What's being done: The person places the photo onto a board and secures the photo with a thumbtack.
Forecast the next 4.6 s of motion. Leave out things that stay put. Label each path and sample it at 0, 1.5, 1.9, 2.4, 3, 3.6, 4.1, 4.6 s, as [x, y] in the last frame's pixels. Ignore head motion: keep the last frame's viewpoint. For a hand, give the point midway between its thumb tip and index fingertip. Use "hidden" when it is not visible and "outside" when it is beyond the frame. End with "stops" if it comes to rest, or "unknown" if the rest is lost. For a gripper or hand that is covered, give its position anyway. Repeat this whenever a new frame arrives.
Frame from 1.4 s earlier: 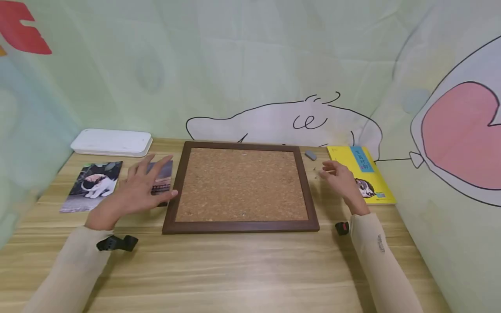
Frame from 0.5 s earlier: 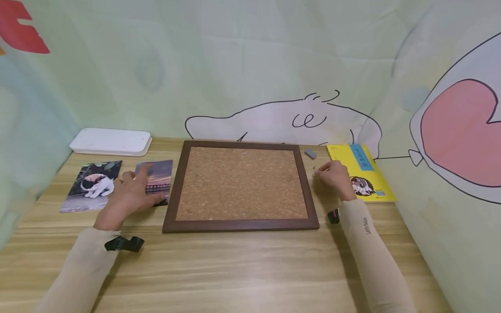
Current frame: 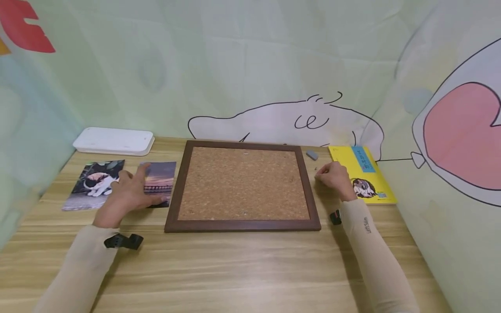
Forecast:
sunset bridge photo: [157, 184] [186, 172] [200, 175] [207, 181] stops
small metal thumbtack: [316, 177] [303, 166] [289, 162] [270, 162] [241, 163] [218, 165] [211, 167] [213, 167]
left hand: [148, 179] [172, 163] [186, 167] [192, 175] stops
right hand: [306, 176] [293, 167] [280, 161] [261, 160] [233, 163] [211, 167] [204, 168] [207, 168]

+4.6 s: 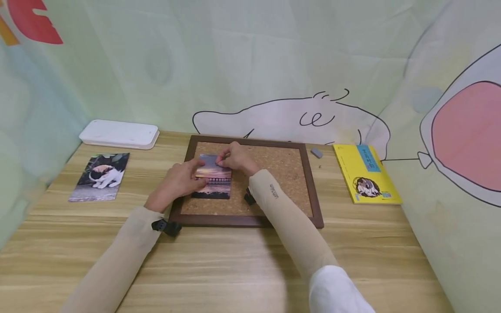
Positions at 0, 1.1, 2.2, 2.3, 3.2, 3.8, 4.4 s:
left hand: [198, 171] [198, 171] [198, 171] [198, 171] [206, 165] [204, 162] [192, 160]
right hand: [211, 164] [214, 161] [212, 163] [211, 162] [235, 164] [259, 161] [285, 158]

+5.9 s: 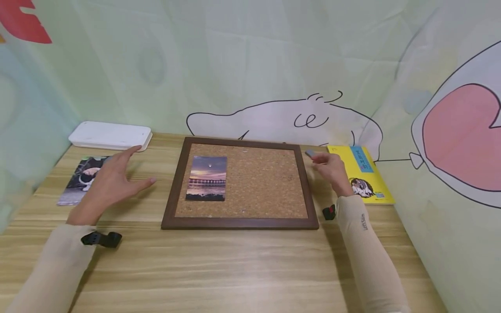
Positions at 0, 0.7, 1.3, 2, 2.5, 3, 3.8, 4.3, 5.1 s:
black-and-white cat photo: [85, 179] [85, 179] [85, 179] [95, 178] [95, 179] [99, 178] [109, 170] [131, 166] [152, 161]
left hand: [141, 162] [121, 166] [113, 167] [95, 168] [87, 172] [82, 172] [90, 160] [112, 158] [135, 152]

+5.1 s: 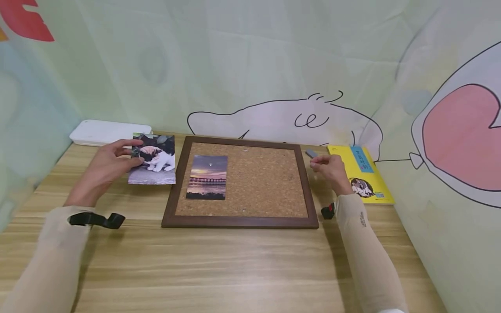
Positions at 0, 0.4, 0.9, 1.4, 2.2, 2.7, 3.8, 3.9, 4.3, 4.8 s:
black-and-white cat photo: [153, 159] [164, 158] [182, 157] [199, 159] [214, 159] [229, 162] [264, 170] [266, 170] [273, 172] [280, 177]
small metal thumbtack: [311, 163] [309, 162] [307, 163] [305, 164] [304, 165] [304, 165] [297, 163] [296, 163] [295, 162] [292, 159]
left hand: [136, 151] [148, 149] [166, 148] [183, 150] [199, 150] [213, 152] [246, 162] [248, 163] [253, 166] [261, 169]
right hand: [301, 164] [300, 163] [298, 164] [295, 165] [294, 166] [295, 166] [288, 163] [287, 163] stops

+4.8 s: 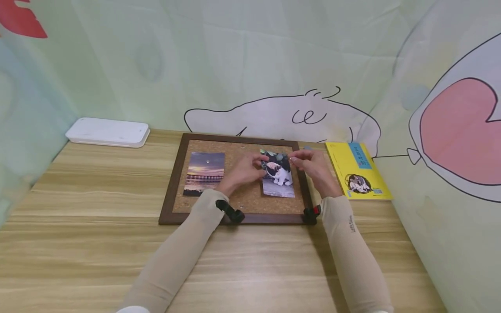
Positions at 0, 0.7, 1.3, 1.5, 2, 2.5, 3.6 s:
small metal thumbtack: [290, 156] [286, 158] [281, 160] stops
right hand: [282, 158] [277, 157] [272, 159] stops

